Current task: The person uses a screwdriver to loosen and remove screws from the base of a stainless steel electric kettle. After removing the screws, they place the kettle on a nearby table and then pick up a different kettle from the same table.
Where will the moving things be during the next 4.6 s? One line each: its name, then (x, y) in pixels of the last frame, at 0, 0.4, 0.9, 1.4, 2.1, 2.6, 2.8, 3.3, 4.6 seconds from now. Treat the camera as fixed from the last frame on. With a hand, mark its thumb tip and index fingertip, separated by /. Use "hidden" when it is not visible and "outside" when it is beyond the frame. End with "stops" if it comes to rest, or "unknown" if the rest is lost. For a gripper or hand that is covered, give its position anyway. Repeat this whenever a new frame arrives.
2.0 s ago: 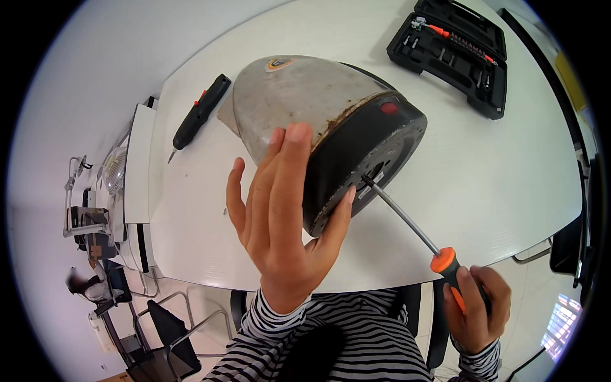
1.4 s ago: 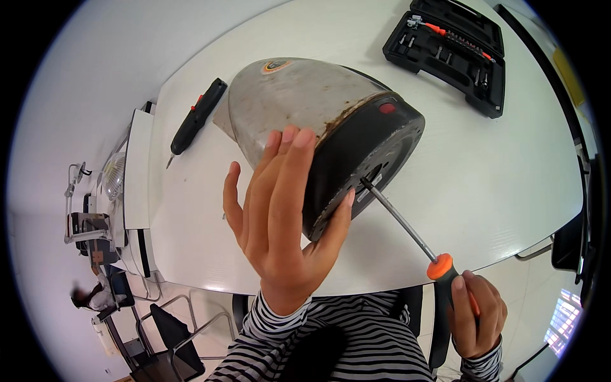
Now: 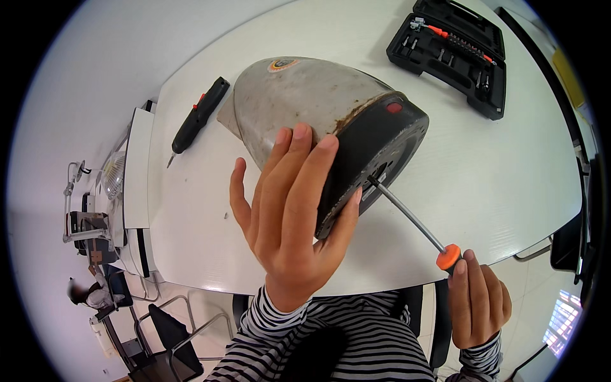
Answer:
stainless steel electric kettle with black base: (329, 128) (326, 124) (327, 124) (326, 124) (325, 119) (327, 117) (327, 117) (331, 115) (341, 115)
orange and dark green screwdriver: (445, 253) (441, 251) (450, 245) (443, 252) (440, 246) (430, 248) (438, 247) (432, 250) (440, 241)
left hand: (348, 187)/(327, 140) (348, 182)/(333, 135) (345, 181)/(330, 139) (336, 184)/(320, 138) (342, 176)/(325, 129) (338, 175)/(324, 126) (338, 174)/(327, 128) (348, 174)/(342, 127) (353, 177)/(357, 134)
right hand: (457, 268)/(464, 255) (467, 296)/(454, 240) (467, 277)/(478, 251) (451, 278)/(459, 264) (450, 270)/(450, 257) (438, 275)/(449, 252) (445, 284)/(453, 258) (457, 278)/(444, 247) (454, 267)/(466, 240)

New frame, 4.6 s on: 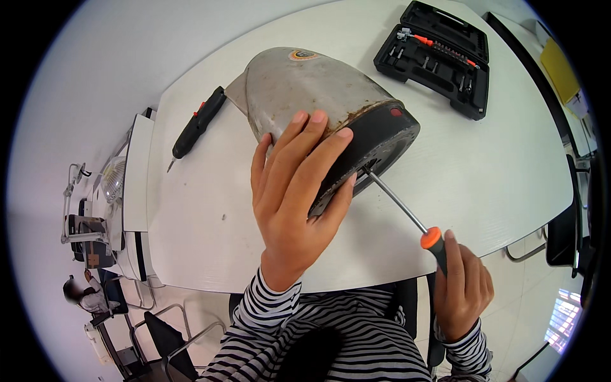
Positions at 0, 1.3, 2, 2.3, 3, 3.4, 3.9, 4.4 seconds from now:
stainless steel electric kettle with black base: (328, 117) (329, 128) (326, 125) (324, 126) (319, 128) (317, 130) (316, 129) hidden
orange and dark green screwdriver: (428, 234) (426, 237) (417, 242) (419, 244) (414, 247) (411, 253) stops
left hand: (341, 172)/(341, 132) (340, 175)/(334, 139) (332, 174)/(321, 138) unknown
right hand: (443, 259)/(451, 230) (439, 261)/(452, 239) (424, 288)/(429, 258) (449, 261)/(453, 245) (428, 280)/(415, 275) (421, 286)/(428, 251) (425, 282)/(435, 251) (422, 283)/(433, 250)

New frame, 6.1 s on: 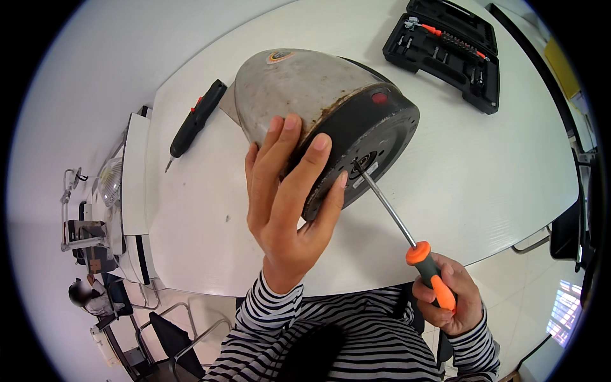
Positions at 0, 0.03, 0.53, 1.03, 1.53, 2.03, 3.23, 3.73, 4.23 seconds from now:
orange and dark green screwdriver: (415, 248) (415, 248) (425, 245) (422, 243) (416, 245) (422, 255) (429, 235) stops
right hand: (445, 265)/(413, 257) (443, 268)/(413, 256) (438, 279)/(438, 241) (435, 270)/(440, 240) (448, 260)/(413, 252) (435, 280)/(443, 250) (436, 264)/(451, 230) stops

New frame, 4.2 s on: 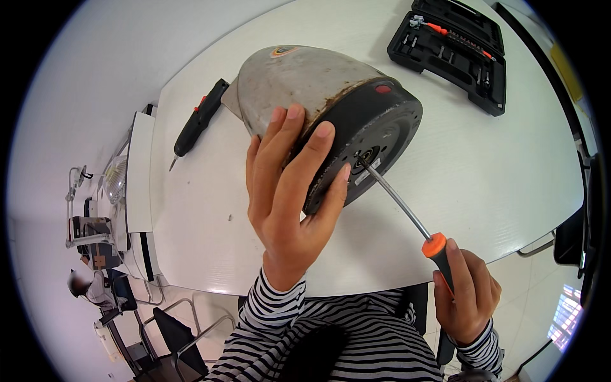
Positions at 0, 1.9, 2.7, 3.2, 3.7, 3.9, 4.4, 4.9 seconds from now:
orange and dark green screwdriver: (431, 241) hidden (430, 239) (435, 234) (428, 237) (427, 236) (413, 238) (421, 226)

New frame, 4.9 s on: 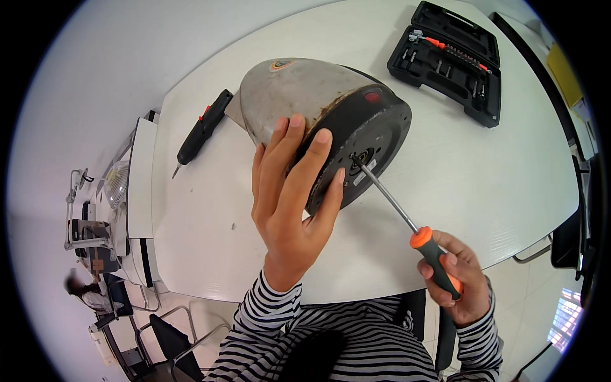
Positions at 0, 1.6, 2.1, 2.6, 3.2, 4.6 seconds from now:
stainless steel electric kettle with black base: (325, 119) hidden (325, 111) (326, 112) (329, 110) (333, 106)
right hand: (449, 255)/(426, 235) (429, 266)/(439, 228) (432, 266)/(437, 225) (446, 257)/(435, 230) (439, 265)/(440, 235) (429, 260)/(439, 226)

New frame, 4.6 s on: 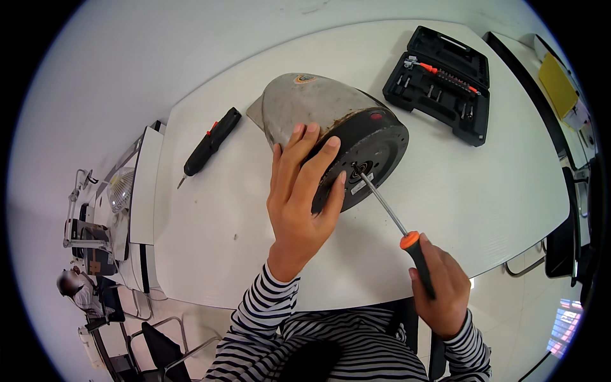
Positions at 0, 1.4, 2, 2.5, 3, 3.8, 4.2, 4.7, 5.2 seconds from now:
stainless steel electric kettle with black base: (332, 130) (335, 128) (333, 126) (336, 123) (353, 154) (366, 156) (363, 156) (361, 156) (357, 148)
orange and dark green screwdriver: (407, 236) (391, 249) (385, 244) (382, 243) (411, 276) (403, 281) (407, 274) (407, 277) (402, 267)
left hand: (335, 172)/(334, 139) (335, 165)/(330, 134) (334, 166)/(321, 139) (338, 155)/(326, 128) (356, 192)/(355, 167) (361, 189)/(354, 161) (359, 189)/(351, 163) (359, 188)/(350, 161) (353, 185)/(342, 158)
right hand: (417, 268)/(424, 235) (402, 279)/(408, 244) (404, 264)/(392, 249) (402, 271)/(396, 238) (431, 302)/(427, 290) (417, 302)/(414, 292) (427, 309)/(424, 275) (417, 302)/(421, 290) (423, 314)/(418, 267)

